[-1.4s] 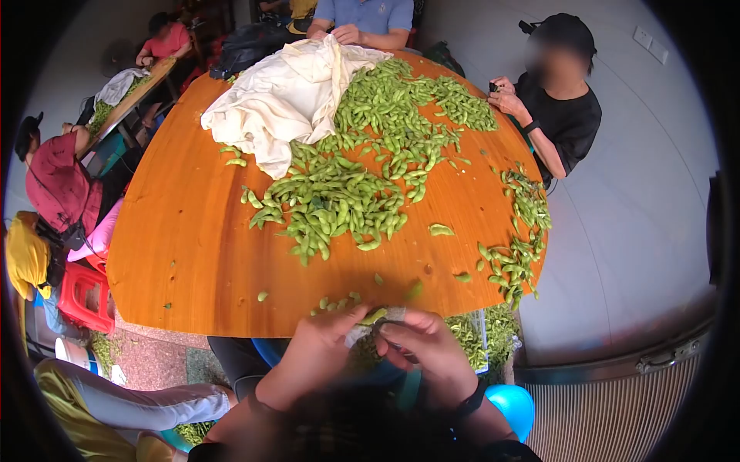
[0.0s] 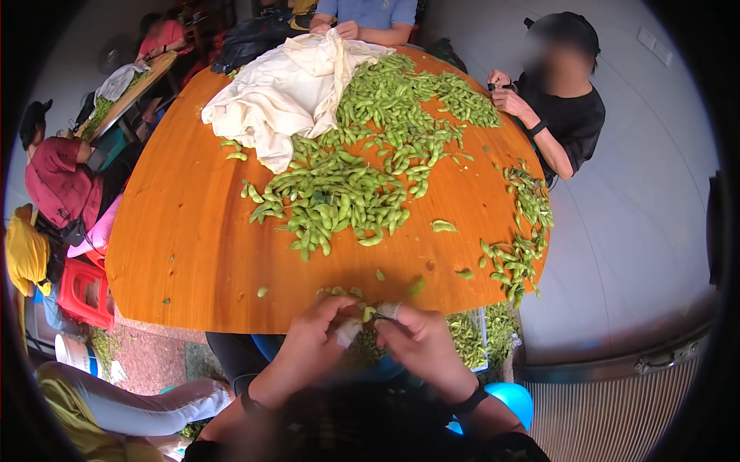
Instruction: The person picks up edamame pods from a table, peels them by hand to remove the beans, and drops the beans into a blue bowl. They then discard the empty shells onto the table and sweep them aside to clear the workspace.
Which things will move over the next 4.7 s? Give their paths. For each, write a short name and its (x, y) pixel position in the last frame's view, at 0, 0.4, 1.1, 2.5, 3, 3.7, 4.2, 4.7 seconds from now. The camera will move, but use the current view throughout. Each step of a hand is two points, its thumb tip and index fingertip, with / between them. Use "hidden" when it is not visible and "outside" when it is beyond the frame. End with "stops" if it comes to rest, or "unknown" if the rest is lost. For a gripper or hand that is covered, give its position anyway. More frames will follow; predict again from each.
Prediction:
green edamame pod: (368, 313) (360, 311) (428, 274) hidden hidden hidden hidden hidden
green edamame pod: hidden hidden hidden (391, 289) (497, 292) (473, 294) stops
green edamame pod: hidden hidden hidden hidden hidden (387, 276) (392, 288) (390, 292)
left hand: (352, 321)/(357, 303) (354, 327)/(349, 314) (292, 319)/(307, 308) (388, 294)/(391, 282) (317, 246)/(330, 232) (369, 295)/(388, 265) (375, 305)/(391, 282) (378, 309)/(388, 285)
right hand: (378, 327)/(375, 321) (372, 332)/(368, 324) (437, 288)/(428, 281) (412, 310)/(410, 298) (508, 308)/(503, 312) (406, 301)/(391, 289) (403, 309)/(394, 309) (405, 301)/(395, 304)

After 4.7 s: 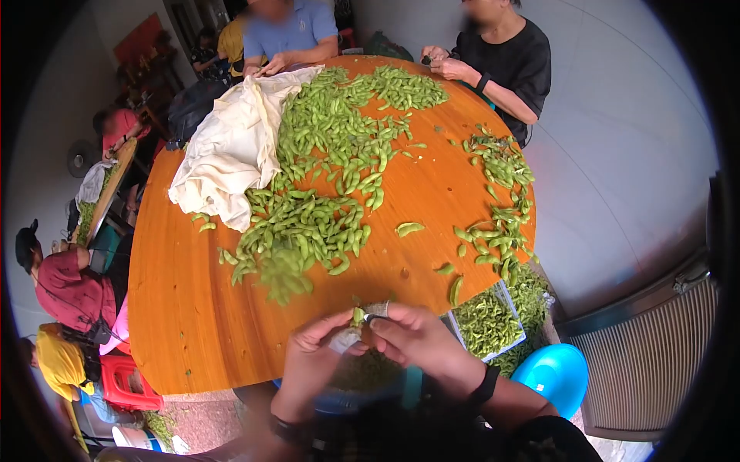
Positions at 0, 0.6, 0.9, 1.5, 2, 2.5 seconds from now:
green edamame pod: (358, 316) (352, 311) (355, 327) (346, 328) (352, 332) (350, 338)
right hand: (373, 322)/(365, 327) (372, 334)/(360, 333) (373, 334)/(363, 316) (370, 342)/(359, 335) (366, 345)/(362, 345) (367, 339)/(356, 342)

